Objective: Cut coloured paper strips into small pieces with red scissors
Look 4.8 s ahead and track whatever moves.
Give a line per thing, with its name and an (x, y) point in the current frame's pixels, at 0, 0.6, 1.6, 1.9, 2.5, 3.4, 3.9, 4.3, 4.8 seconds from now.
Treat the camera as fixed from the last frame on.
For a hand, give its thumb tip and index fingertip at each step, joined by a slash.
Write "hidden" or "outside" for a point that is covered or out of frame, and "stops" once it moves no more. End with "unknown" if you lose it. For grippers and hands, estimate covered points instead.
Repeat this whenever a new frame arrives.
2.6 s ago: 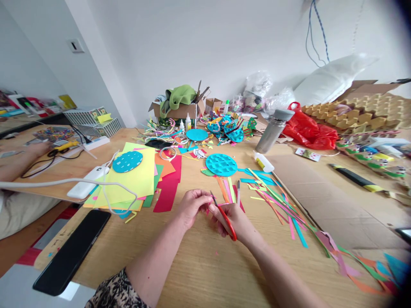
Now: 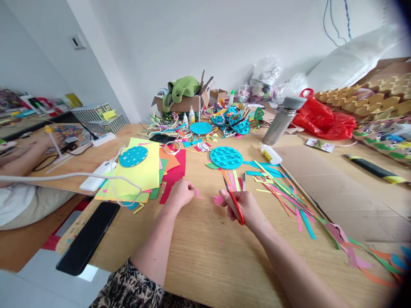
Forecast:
red scissors: (235, 204) (235, 203) (254, 195) (253, 195) (260, 193) (238, 200) (238, 203) (235, 203) (232, 201)
pink paper strip: (218, 201) (218, 199) (210, 191) (210, 191) (209, 190) (218, 189) (223, 194) (218, 186) (224, 189)
left hand: (193, 192)/(196, 195) (193, 172)/(202, 185) (215, 187)/(213, 188) (212, 185)/(215, 187) (209, 181)/(214, 181) (219, 187)/(221, 187) (224, 190)/(231, 192) (222, 192)/(227, 189) (221, 198)/(228, 194)
right hand: (217, 192)/(223, 208) (218, 192)/(223, 208) (243, 180)/(237, 195) (238, 181)/(237, 193) (250, 178)/(241, 182) (222, 191)/(224, 194) (220, 194)/(221, 197) (221, 193)/(218, 196) (223, 193)/(227, 200)

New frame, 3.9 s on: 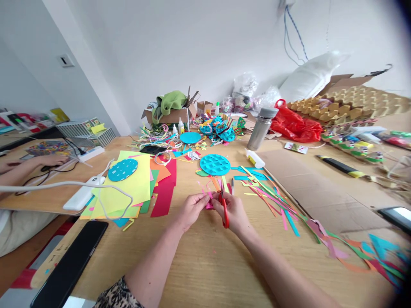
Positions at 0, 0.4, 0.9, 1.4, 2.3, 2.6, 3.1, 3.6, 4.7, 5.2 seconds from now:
red scissors: (225, 208) (223, 208) (220, 206) (305, 241) (316, 256) (265, 217) (240, 202) (235, 207) (238, 206) (239, 208)
pink paper strip: (210, 200) (205, 193) (210, 196) (293, 240) hidden hidden (324, 267) stops
left hand: (211, 196)/(218, 198) (210, 198)/(215, 196) (210, 205)/(217, 200) (207, 196)/(205, 189) (192, 185)/(191, 195) (216, 207)/(215, 207) (205, 193)/(214, 197) (208, 194)/(219, 196) (217, 204)/(226, 197) (211, 198)/(222, 197)
right hand: (208, 200)/(210, 204) (209, 199)/(206, 203) (212, 199)/(216, 206) (293, 231)/(298, 244) (303, 237)/(305, 242) (258, 209)/(258, 211) (225, 195)/(227, 200) (219, 200)/(220, 203) (221, 201)/(225, 205) (222, 201)/(223, 204)

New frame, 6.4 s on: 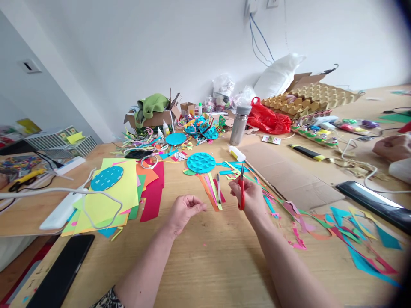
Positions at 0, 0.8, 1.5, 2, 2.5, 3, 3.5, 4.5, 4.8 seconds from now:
red scissors: (242, 188) (219, 194) (233, 191) (218, 208) (221, 205) (230, 202) (220, 202) (210, 218) (210, 218)
yellow-green paper strip: (215, 191) (215, 191) (215, 191) (215, 191) (207, 186) (184, 197) (167, 189) (155, 193) (154, 193)
grey pen: (218, 187) (215, 182) (227, 182) (224, 188) stops
left hand: (208, 206)/(205, 207) (185, 186)/(185, 200) (158, 178)/(163, 194) (159, 178)/(163, 193) (163, 178)/(164, 193) (203, 198)/(210, 201) (203, 201)/(202, 188) (194, 196)/(194, 185) (194, 195)/(195, 186)
right hand: (230, 185)/(230, 189) (222, 192)/(224, 198) (235, 190)/(236, 195) (223, 204)/(220, 204) (225, 201)/(224, 204) (214, 206)/(220, 204) (203, 203)/(210, 203) (193, 215)/(205, 227) (192, 215)/(205, 226)

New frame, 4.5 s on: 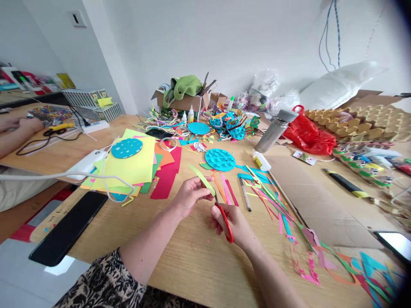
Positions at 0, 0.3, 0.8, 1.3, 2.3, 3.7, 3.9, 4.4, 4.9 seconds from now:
yellow-green paper strip: (203, 180) (202, 179) (202, 180) (200, 180) (199, 177) (205, 181) (210, 183) (214, 184) (216, 185)

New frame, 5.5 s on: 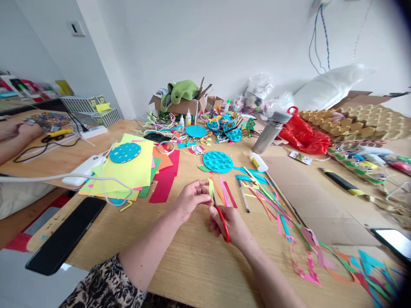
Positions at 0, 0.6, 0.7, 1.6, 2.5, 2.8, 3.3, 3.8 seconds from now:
red scissors: (222, 217) (222, 218) (222, 218) (222, 219) (221, 219) (221, 219) (217, 210) (208, 209)
yellow-green paper strip: (211, 187) (212, 188) (212, 188) (214, 193) (217, 194) (218, 194) (214, 186) (210, 185)
left hand: (213, 197)/(211, 185) (214, 199)/(212, 184) (214, 199)/(212, 184) (212, 197)/(211, 183) (212, 197)/(211, 183) (213, 197)/(211, 183) (203, 181)/(204, 181) (205, 186)/(202, 188)
right hand: (205, 209)/(213, 224) (206, 210)/(213, 224) (206, 210)/(213, 224) (204, 210)/(213, 223) (205, 209)/(213, 224) (205, 210)/(213, 224) (200, 199)/(207, 212) (195, 199)/(202, 211)

